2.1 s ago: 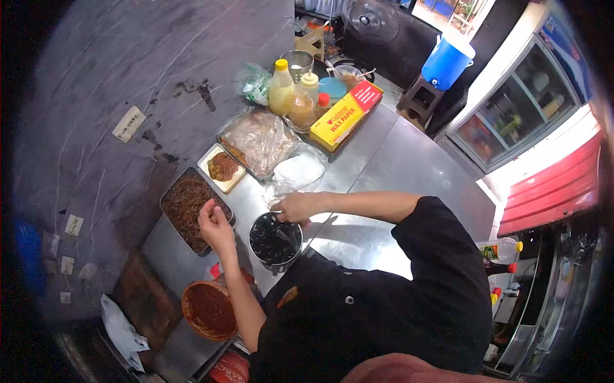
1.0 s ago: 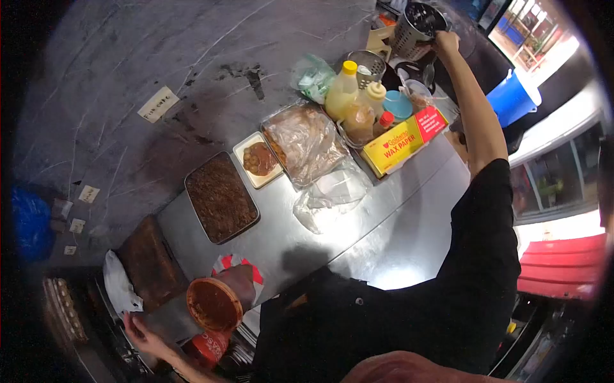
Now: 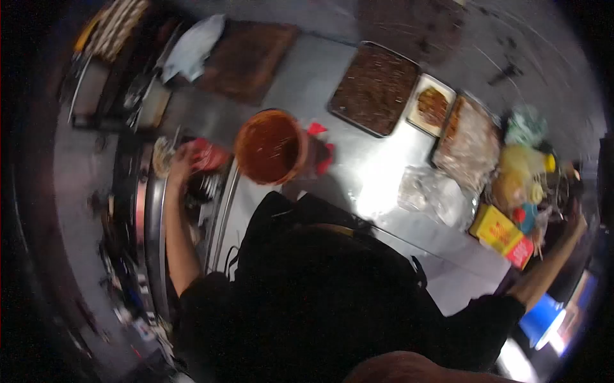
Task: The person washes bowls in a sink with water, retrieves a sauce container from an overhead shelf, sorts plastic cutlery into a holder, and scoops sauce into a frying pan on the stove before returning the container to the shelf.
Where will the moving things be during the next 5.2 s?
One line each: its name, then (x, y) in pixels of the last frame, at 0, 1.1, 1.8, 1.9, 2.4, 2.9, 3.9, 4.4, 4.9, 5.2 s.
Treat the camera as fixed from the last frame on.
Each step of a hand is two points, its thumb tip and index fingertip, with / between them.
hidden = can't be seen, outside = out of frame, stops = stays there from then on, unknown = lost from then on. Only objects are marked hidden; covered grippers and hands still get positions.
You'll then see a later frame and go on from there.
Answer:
orange tub of red sauce: (275, 146) (258, 167) (160, 307) (164, 308) (153, 315) (143, 309) stops
metal spoon: hidden (327, 193) (176, 269) (167, 277) (145, 288) (134, 300) (146, 315) (140, 314) (134, 315) (112, 311)
left hand: (193, 144)/(194, 143) (222, 164)/(233, 165) (148, 314)/(155, 313) (153, 318)/(159, 318) (147, 323)/(149, 324) (138, 316)/(141, 317) (139, 316)/(142, 311) stops
right hand: (579, 191)/(578, 186) (290, 138)/(294, 148) (153, 263)/(167, 262) (149, 273)/(159, 266) (143, 285)/(146, 284) (132, 295)/(131, 294) (145, 315)/(144, 314) (139, 313)/(138, 312) (132, 314)/(131, 314) (110, 313)/(110, 310)

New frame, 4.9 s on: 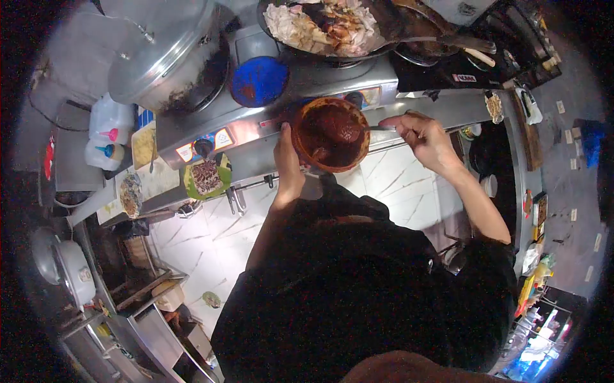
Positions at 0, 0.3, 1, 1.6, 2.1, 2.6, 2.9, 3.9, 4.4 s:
metal spoon: (359, 128) (381, 34) outside (359, 60) (364, 139) (352, 156) (356, 138) outside outside
left hand: (282, 124)/(300, 126) (282, 121)/(302, 123) (284, 125)/(295, 125) (283, 127)/(295, 126) (294, 130)/(303, 133) (292, 134)/(302, 135) (289, 136)/(301, 137) (287, 131)/(302, 126) (287, 137)/(297, 136)
right hand: (406, 131)/(387, 123) (432, 47)/(416, 38) (368, 9)/outside (401, 62)/(392, 55) (396, 146)/(385, 139) (379, 157)/(369, 150) (385, 140)/(377, 137) (398, 2)/outside (390, 7)/(392, 7)

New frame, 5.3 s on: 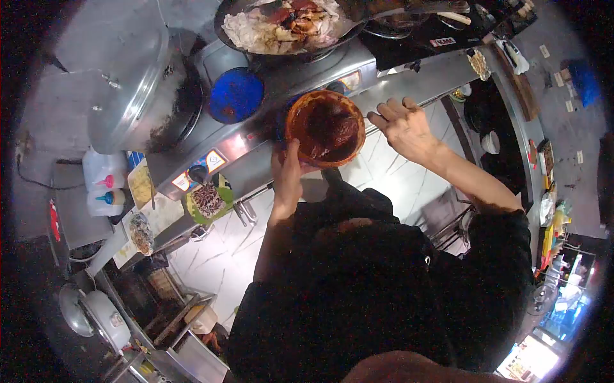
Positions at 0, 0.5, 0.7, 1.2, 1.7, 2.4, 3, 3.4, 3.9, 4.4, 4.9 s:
metal spoon: (353, 119) (348, 148) (345, 148) (349, 114) (345, 37) outside outside (349, 99) (356, 118) (351, 155) (353, 132)
left hand: (294, 140)/(297, 133) (298, 142)/(301, 133) (292, 144)/(298, 135) (290, 141)/(296, 134) (297, 135)/(301, 128) (292, 139)/(297, 138) (292, 138)/(299, 136) (295, 139)/(306, 134) (298, 143)/(304, 134) (305, 148)/(307, 138) (285, 146)/(300, 133)
right hand: (385, 128)/(377, 120) (378, 141)/(364, 141) (372, 140)/(364, 138) (393, 109)/(381, 108) (409, 37)/(384, 32) outside outside (385, 103)/(377, 96) (388, 117)/(376, 110) (376, 156)/(364, 152) (388, 139)/(378, 133)

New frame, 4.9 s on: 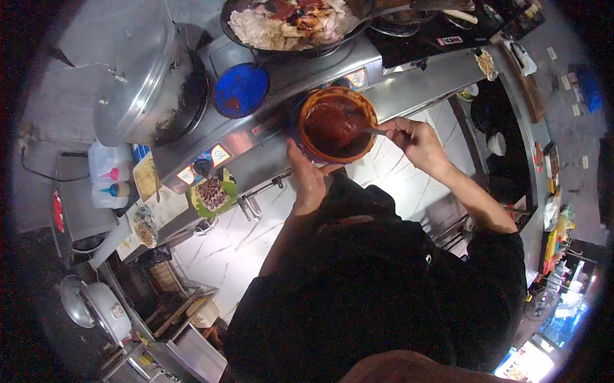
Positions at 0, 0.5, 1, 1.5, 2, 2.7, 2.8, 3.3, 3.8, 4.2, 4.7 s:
metal spoon: (357, 128) (375, 11) outside (323, 13) (319, 13) (339, 0) (350, 36) (372, 118) (367, 143) (366, 142) (352, 113)
left hand: (288, 141)/(305, 129) (290, 126)/(315, 118) (283, 130)/(301, 123) (283, 130)/(305, 123) (283, 136)/(305, 127) (284, 136)/(304, 128) (286, 135)/(306, 126) (299, 129)/(317, 124) (302, 131)/(319, 126) (301, 132)/(318, 124) (297, 138)/(311, 130)
right hand: (392, 135)/(382, 129) (429, 28)/(415, 23) (355, 2)/outside (351, 5)/outside (340, 3)/outside (377, 8)/(368, 4) (400, 44)/(385, 34) (397, 131)/(392, 122) (400, 143)/(384, 138) (393, 136)/(383, 133) (371, 115)/(366, 110)

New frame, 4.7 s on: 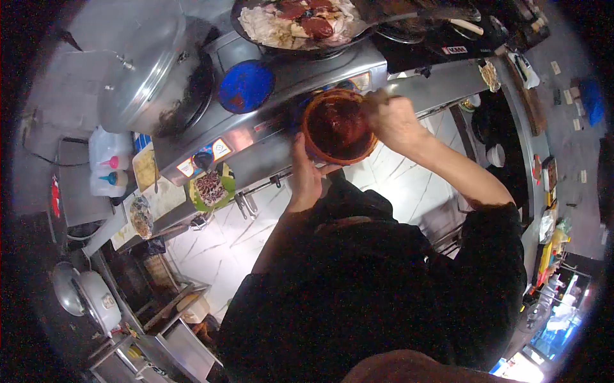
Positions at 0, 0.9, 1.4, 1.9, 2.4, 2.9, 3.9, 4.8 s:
orange tub of red sauce: (340, 127) (337, 129) (336, 131) (339, 128) (322, 129) (315, 120) (349, 122) (348, 141)
round blue lid: (246, 86) (246, 86) (246, 86) (246, 86) (246, 86) (246, 86) (262, 207) (344, 121)
left hand: (299, 136)/(314, 129) (297, 138)/(313, 134) (312, 148)/(314, 143) (320, 147)/(317, 145) (317, 136)/(310, 135) (303, 132)/(300, 129) (318, 158)/(310, 150) (305, 147)/(313, 147)
right hand: (374, 117)/(369, 113) (358, 97)/(361, 95) (355, 94)/(356, 90) (369, 85)/(374, 81) (271, 76)/(282, 77) (258, 69)/(262, 67) (302, 161)/(290, 154) (393, 129)/(378, 130)

